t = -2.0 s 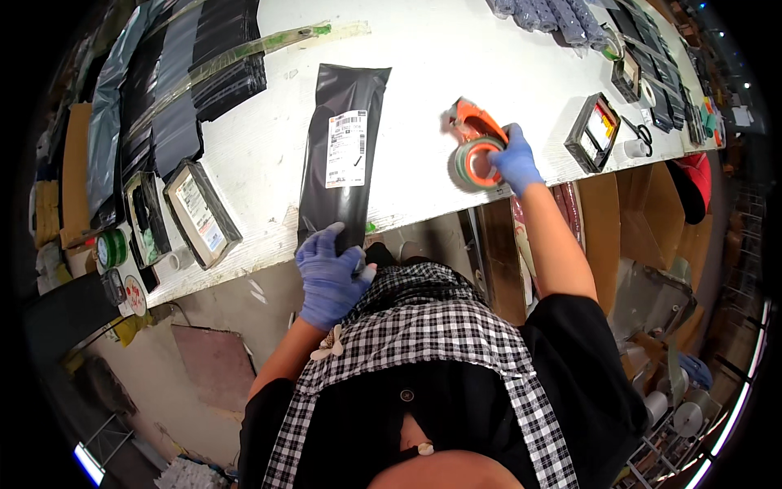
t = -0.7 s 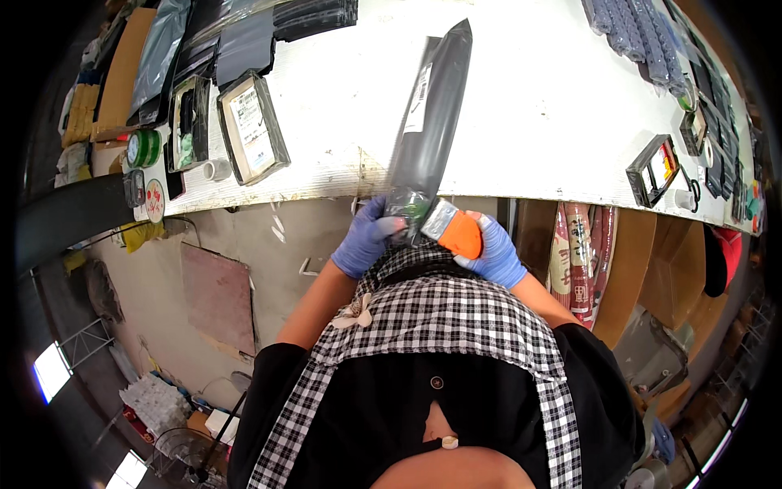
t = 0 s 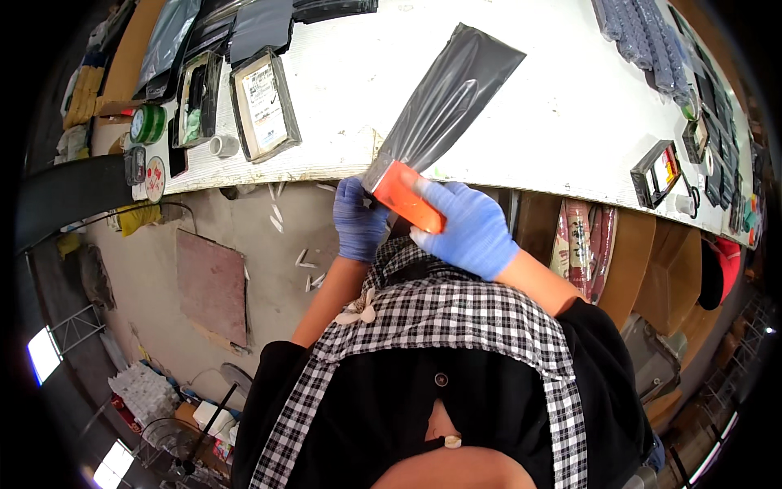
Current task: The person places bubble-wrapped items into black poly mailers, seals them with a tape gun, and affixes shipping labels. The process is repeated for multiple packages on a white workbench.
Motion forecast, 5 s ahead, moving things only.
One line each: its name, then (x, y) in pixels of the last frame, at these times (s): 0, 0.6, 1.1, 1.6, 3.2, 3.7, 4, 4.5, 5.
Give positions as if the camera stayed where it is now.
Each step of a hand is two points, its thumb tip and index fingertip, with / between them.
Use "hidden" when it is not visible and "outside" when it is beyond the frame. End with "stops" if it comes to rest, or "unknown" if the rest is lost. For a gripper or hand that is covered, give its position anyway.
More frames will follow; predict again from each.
orange tape gun: (407, 198) (455, 233) (551, 157) (565, 133) stops
black poly mailer: (442, 110) (437, 118) (432, 99) (480, 1) hidden hidden hidden hidden hidden
black poly mailer: hidden hidden hidden hidden outside outside (481, 6) (486, 3) outside
bubble-wrapped roll: hidden hidden hidden outside (577, 24) (620, 45) (483, 127) (500, 140) (492, 78)
left hand: (387, 194)/(375, 175) (352, 176)/(361, 179) (399, 175)/(380, 145) (426, 100)/(445, 81) outside outside (454, 62)/(453, 55) (460, 48)/(459, 39) (459, 55)/(454, 45)
right hand: (422, 231)/(412, 173) (462, 252)/(464, 234) (568, 152)/(569, 138) (471, 135)/(471, 105) (574, 68)/(591, 62) (595, 121)/(599, 99) (541, 185)/(523, 180) (515, 251)/(534, 192) (476, 167)/(506, 130)

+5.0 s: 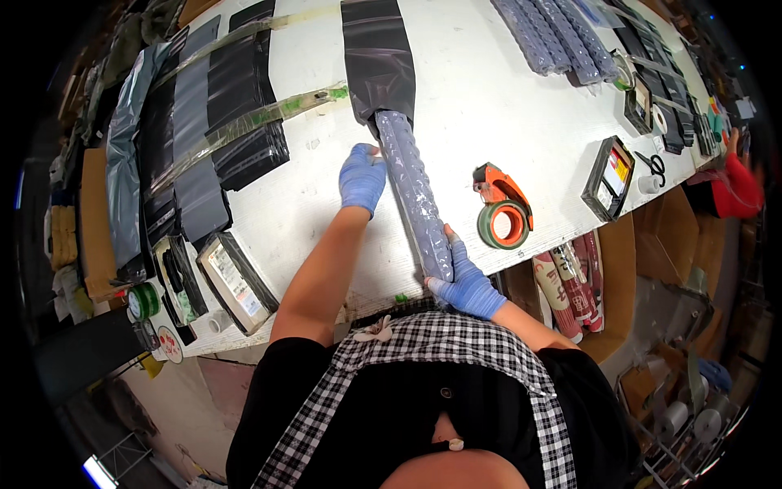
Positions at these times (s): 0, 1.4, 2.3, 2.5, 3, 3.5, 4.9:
black poly mailer: (379, 59) (368, 55) (385, 106) (396, 100) (369, 102) (369, 126) (371, 138)
bubble-wrapped roll: (414, 196) (414, 169) (387, 219) (387, 225) (380, 211) (386, 239) (418, 239)
left hand: (381, 162)/(373, 151) (342, 118)/(345, 119) (355, 214)/(347, 208) (380, 209)/(360, 191) (364, 188)/(354, 186) (377, 214)/(347, 206) (384, 226)/(377, 224)
right hand: (430, 284)/(447, 229) (412, 268)/(427, 215) (445, 216)/(446, 207) (584, 196)/(590, 193) (592, 196)/(591, 194) (594, 193)/(591, 192) (439, 286)/(432, 269)

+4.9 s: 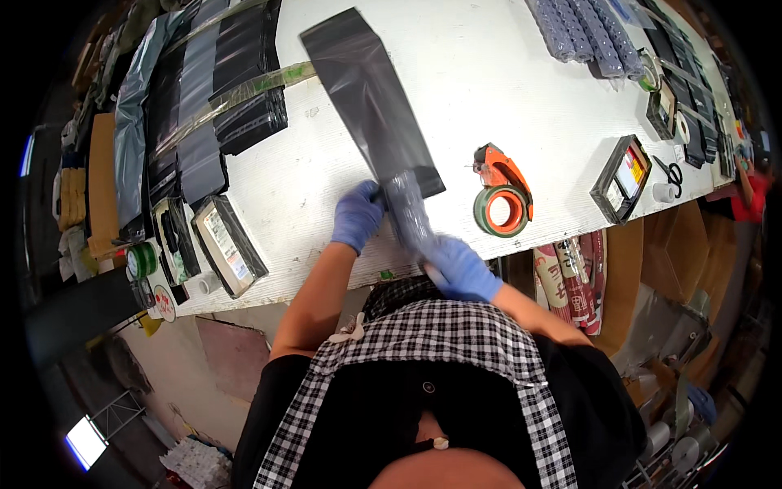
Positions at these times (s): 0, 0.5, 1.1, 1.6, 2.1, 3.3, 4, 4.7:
black poly mailer: (373, 108) (345, 145) (348, 182) (350, 180) (367, 217) (300, 246) (319, 266) (319, 266)
white shipping label: (225, 244) (225, 244) (225, 244) (225, 244) (225, 244) (221, 244) (384, 250) (391, 259)
left hand: (379, 198)/(373, 195) (355, 240)/(351, 245) (360, 269)/(361, 266) (366, 226)/(374, 225) (374, 274)/(358, 265) (240, 260)/(236, 265) (362, 291)/(363, 284) (368, 295)/(368, 289)
right hand: (428, 265)/(422, 247) (411, 223)/(427, 197) (430, 296)/(433, 287) (419, 221)/(410, 218) (429, 270)/(436, 266) (380, 302)/(370, 271) (392, 261)/(389, 235) (399, 264)/(393, 238)

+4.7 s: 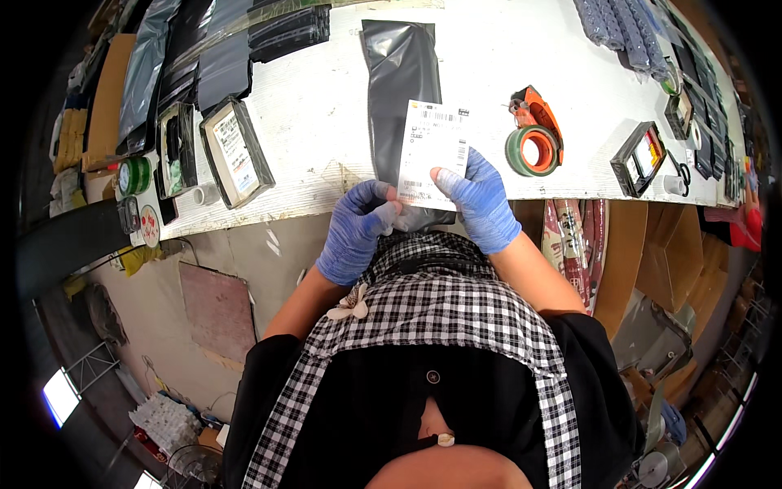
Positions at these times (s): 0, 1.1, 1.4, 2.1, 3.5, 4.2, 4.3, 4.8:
orange tape gun: (535, 132) (535, 132) (535, 132) (535, 132) (463, 227) (470, 246) (469, 247) (448, 254)
black poly mailer: (401, 92) (401, 92) (401, 92) (400, 111) (398, 134) stops
white shipping label: (434, 155) (408, 162) (375, 168) (411, 78) (412, 107) stops
left hand: (394, 204)/(394, 200) (399, 202)/(399, 195) (397, 205)/(400, 198) (297, 245)/(292, 248) (405, 201)/(425, 211) (394, 205)/(408, 206) (400, 209)/(417, 211) (390, 226)/(389, 229)
right hand: (435, 171)/(429, 148) (423, 179)/(440, 148) (408, 205)/(405, 178) (407, 132)/(417, 122) (475, 242)/(488, 204) (477, 256)/(492, 234) (477, 251)/(490, 239) (476, 261)/(473, 240)

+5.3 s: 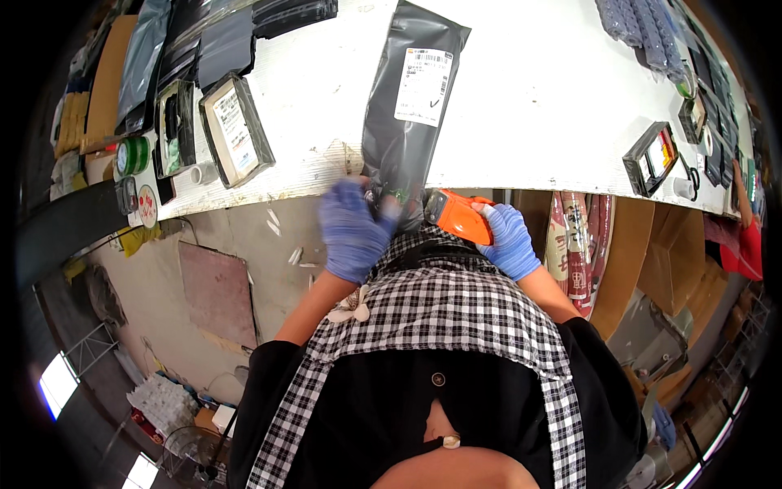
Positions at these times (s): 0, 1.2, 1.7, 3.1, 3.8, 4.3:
orange tape gun: (459, 216) (442, 235) (490, 232) (553, 124) stops
left hand: (380, 199)/(353, 173) (366, 201)/(355, 187) (361, 193)/(326, 173) (354, 73)/(349, 74) (282, 26)/(279, 20) (272, 26)/(274, 18)
right hand: (477, 238)/(475, 205) (461, 264)/(449, 232) (502, 240)/(492, 207) (598, 28)/(622, 24) (573, 55)/(594, 44) (574, 55)/(596, 45)

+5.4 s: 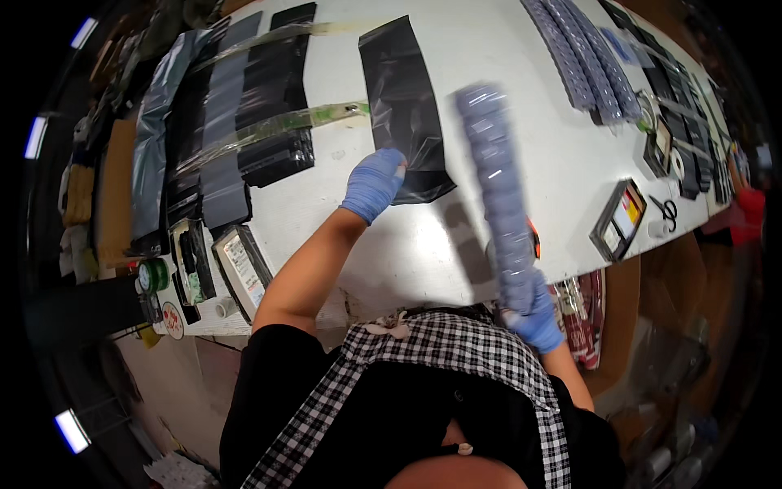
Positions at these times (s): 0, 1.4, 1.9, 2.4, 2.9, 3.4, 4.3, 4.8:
black poly mailer: (404, 110) (387, 156) (388, 148) (391, 132) (389, 129) (389, 131) (397, 139) (376, 177)
bubble-wrapped roll: (500, 196) (453, 263) (440, 268) (414, 241) (400, 242) (402, 243) (430, 245) hidden
left hand: (398, 159)/(398, 153) (401, 250)/(376, 226) (451, 254)/(392, 219) (419, 214)/(379, 196) (398, 216)/(363, 198) (384, 216)/(360, 198) (404, 223)/(391, 212) (376, 269)/(374, 268)
right hand: (507, 305)/(523, 256) (463, 246)/(464, 243) (538, 263)/(537, 263) (610, 257)/(615, 255) (595, 241)/(602, 233) (618, 233)/(619, 231) (456, 299)/(454, 286) (425, 269)/(440, 243)

